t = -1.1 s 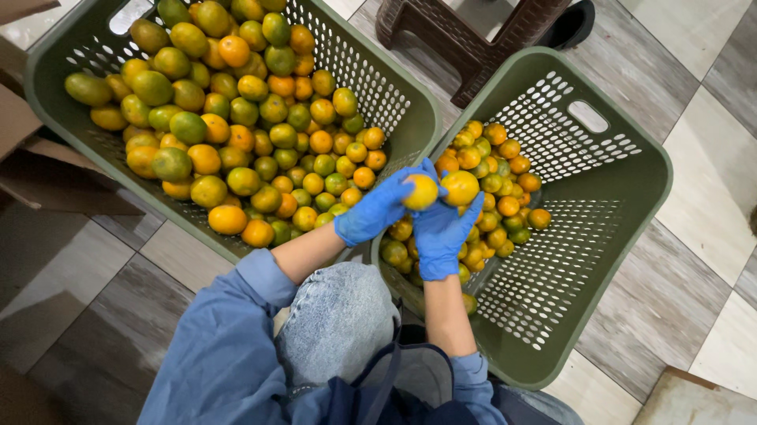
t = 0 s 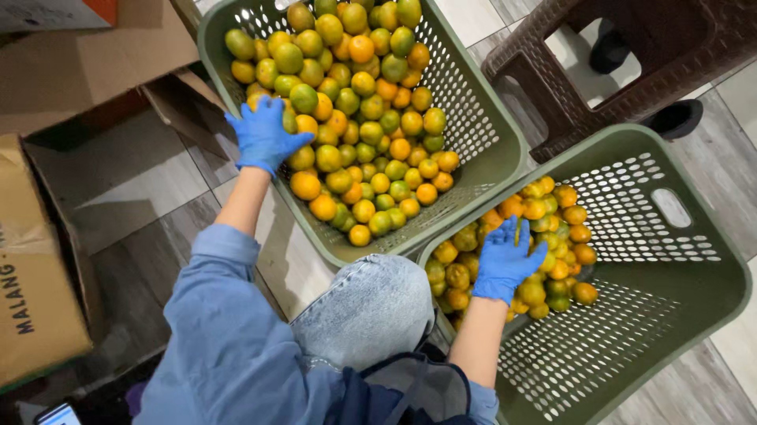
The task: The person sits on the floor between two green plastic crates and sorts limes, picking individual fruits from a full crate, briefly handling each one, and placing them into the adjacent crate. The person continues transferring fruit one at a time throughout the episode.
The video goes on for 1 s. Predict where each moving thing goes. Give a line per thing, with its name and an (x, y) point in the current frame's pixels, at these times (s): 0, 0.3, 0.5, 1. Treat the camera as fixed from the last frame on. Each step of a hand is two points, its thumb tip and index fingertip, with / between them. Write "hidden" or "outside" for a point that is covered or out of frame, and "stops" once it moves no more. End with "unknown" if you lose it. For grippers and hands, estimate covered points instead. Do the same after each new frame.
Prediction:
large orange lime: (305, 185) (337, 219) (363, 232) (371, 230)
left hand: (313, 137)/(281, 102) (365, 175)/(343, 129) (377, 192)/(378, 148) (399, 184)/(404, 156)

